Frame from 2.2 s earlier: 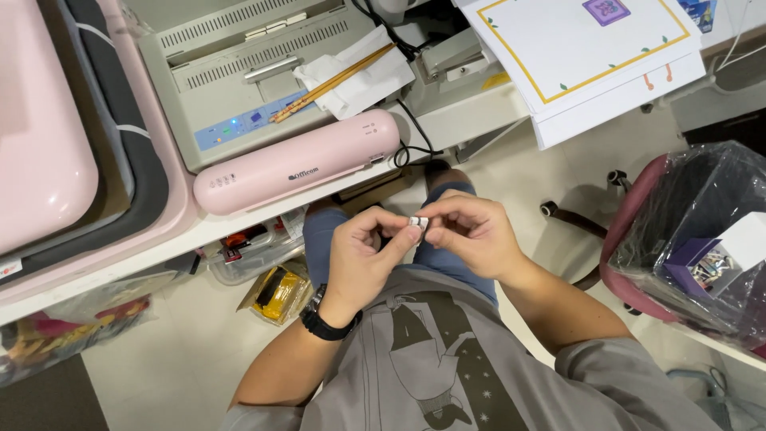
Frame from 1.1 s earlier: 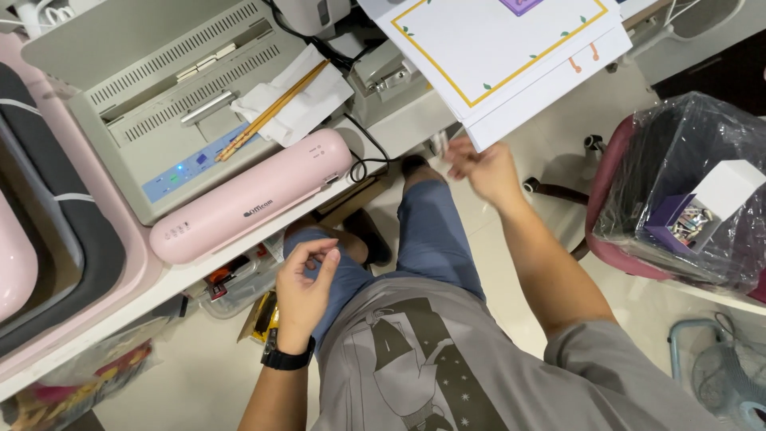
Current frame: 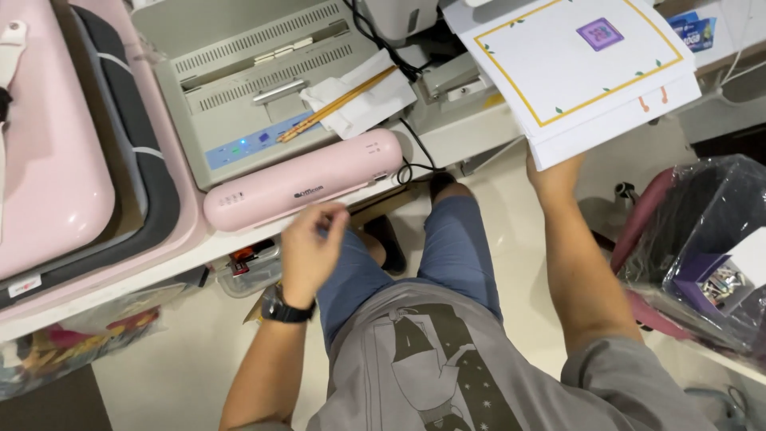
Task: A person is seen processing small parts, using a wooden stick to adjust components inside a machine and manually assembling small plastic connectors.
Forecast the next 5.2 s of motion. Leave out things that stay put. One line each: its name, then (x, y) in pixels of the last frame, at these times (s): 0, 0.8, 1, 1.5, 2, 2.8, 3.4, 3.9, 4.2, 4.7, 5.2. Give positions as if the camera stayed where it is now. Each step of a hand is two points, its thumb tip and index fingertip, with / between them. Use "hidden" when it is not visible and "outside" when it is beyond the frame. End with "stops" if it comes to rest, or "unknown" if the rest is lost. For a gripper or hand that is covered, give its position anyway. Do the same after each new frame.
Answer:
wooden chopsticks: (337, 103) (344, 101) (326, 95) (289, 132) (273, 77) (304, 98) (314, 116) (292, 9) (273, 6) (241, 11) (238, 37)
left hand: (342, 213)/(344, 208) (315, 131)/(301, 129) (301, 134)/(287, 133) (267, 183)/(257, 185) (215, 164)/(170, 139) (312, 170)/(284, 141) (305, 122)/(301, 108) (322, 146)/(279, 81) (322, 145)/(282, 84) (321, 143)/(287, 91) (314, 142)/(282, 95)
right hand: (525, 137)/(526, 135) (410, 190)/(403, 186) (384, 172)/(376, 169) (281, 152)/(279, 154) (266, 73)/(253, 80) (281, 85)/(278, 92) (280, 122)/(282, 118) outside/(277, 0) outside outside/(230, 11) (217, 45)/(227, 44)

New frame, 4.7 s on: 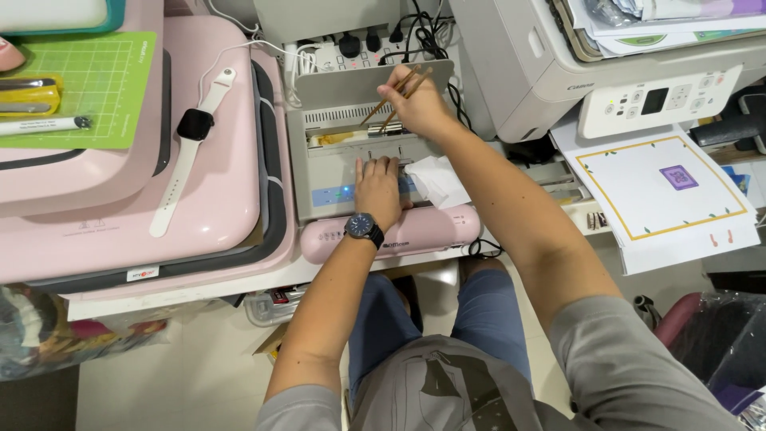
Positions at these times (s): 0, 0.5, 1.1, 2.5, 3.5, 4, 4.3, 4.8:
wooden chopsticks: (397, 98) (386, 114) (405, 115) (416, 128) (416, 130) (418, 121) stops
right hand: (381, 87)/(390, 96) (368, 117)/(375, 117) (393, 101)/(399, 111) (404, 115)/(406, 123) (402, 116)/(406, 123) (404, 109)/(409, 119) (405, 102)/(413, 113) (405, 103)/(410, 114)

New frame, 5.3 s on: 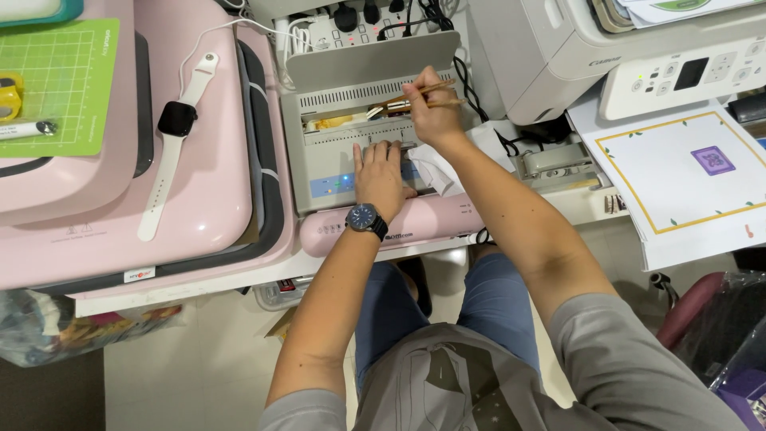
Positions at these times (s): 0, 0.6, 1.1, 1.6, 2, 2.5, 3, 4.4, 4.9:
wooden chopsticks: (420, 98) (480, 118) (426, 91) (408, 90) (416, 87) (419, 83) (417, 87) (427, 86) (463, 90)
dark red miniature book: hidden hidden hidden hidden hidden hidden (388, 112) (386, 110) (429, 126)
right hand: (407, 81)/(415, 95) (470, 96)/(468, 109) (412, 76)/(419, 89) (392, 72)/(403, 86) (404, 66)/(413, 82) (408, 61)/(415, 77) (402, 71)/(412, 85) (415, 67)/(427, 81) (448, 70)/(450, 84)

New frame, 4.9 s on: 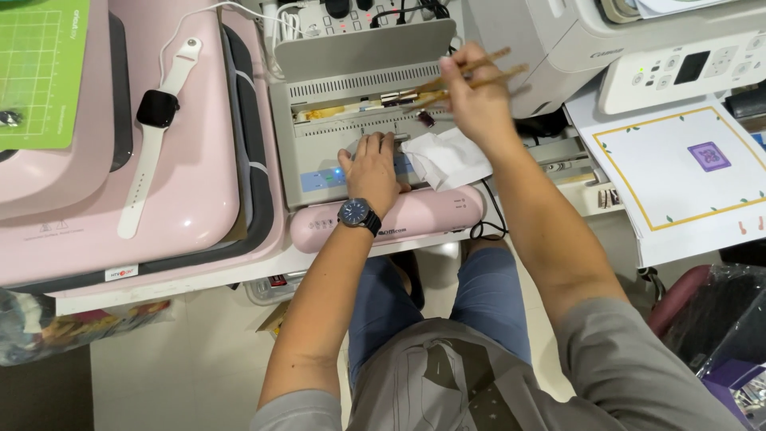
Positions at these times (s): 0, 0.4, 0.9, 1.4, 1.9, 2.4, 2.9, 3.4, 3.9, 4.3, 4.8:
wooden chopsticks: (461, 81) (405, 74) (396, 92) (423, 100) (388, 73) (398, 76) (399, 73) (359, 58) (354, 48) (384, 64) (374, 70)
gray patterned miniature book: hidden hidden (371, 106) (390, 117) (401, 132) stops
right hand: (445, 59)/(447, 74) (383, 80)/(392, 88) (376, 98)/(385, 106) (398, 108)/(408, 111) (371, 81)/(378, 86) (380, 80)/(387, 84) (383, 71)/(388, 81) (338, 66)/(351, 67) (332, 55)/(342, 62) (366, 76)/(374, 79) (357, 84)/(367, 87)

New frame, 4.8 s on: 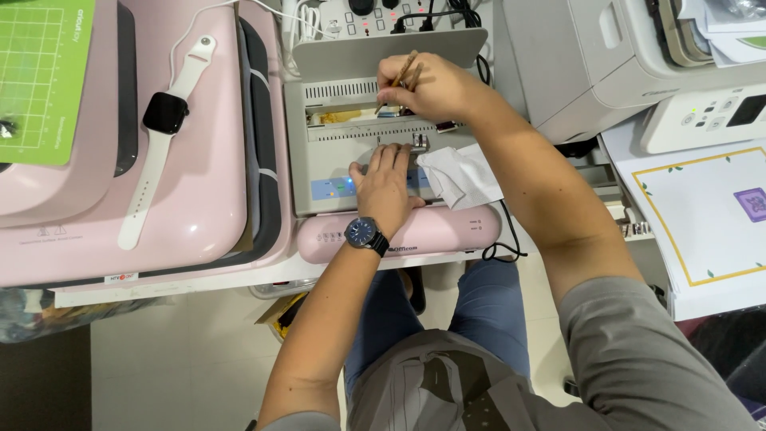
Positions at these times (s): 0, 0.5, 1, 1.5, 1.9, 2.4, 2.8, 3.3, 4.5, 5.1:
wooden chopsticks: (400, 80) (403, 73) (411, 75) (421, 77) (425, 71) (403, 84) (406, 82) (419, 106) (473, 96) (446, 87)
light blue miniature book: (388, 113) (386, 113) (386, 113) (386, 113) (386, 113) (386, 112) (386, 108) (376, 129) (369, 130) (369, 130)
right hand: (380, 94)/(390, 97) (382, 85)/(391, 88) (386, 88)/(396, 91) (399, 88)/(410, 92) (399, 80)/(412, 87) (380, 101)/(391, 105) (381, 95)/(394, 96) (387, 121)/(397, 120) (443, 83)/(453, 91) (422, 91)/(435, 99)

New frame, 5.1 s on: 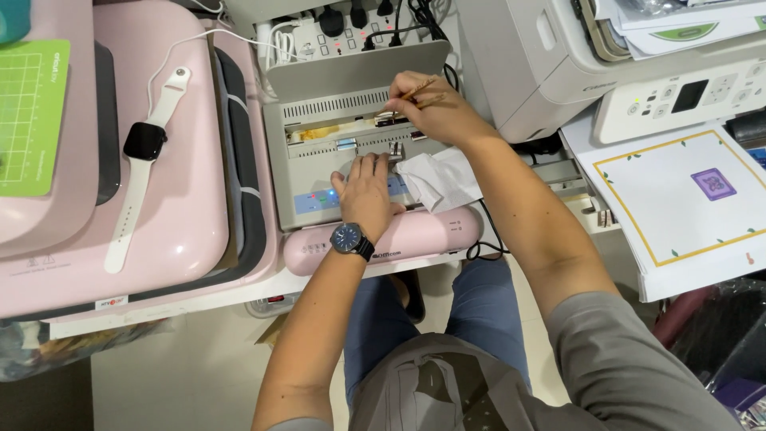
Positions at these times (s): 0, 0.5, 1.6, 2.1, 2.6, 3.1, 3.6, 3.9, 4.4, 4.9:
wooden chopsticks: (412, 97) (405, 93) (414, 107) (425, 100) (440, 127) (443, 143) (446, 127) (432, 163) (412, 91) (415, 83)
dark purple miniature book: (384, 119) (383, 116) (383, 118) (383, 111) (382, 96) (379, 86) (371, 76) (369, 118) stops
right hand: (389, 102)/(403, 109) (384, 101)/(395, 108) (384, 111)/(393, 116) (395, 99)/(404, 99) (406, 123)/(406, 123) (417, 137)/(417, 141) (423, 121)/(425, 128) (410, 161)/(413, 160) (393, 92)/(394, 92) (396, 76)/(402, 84)

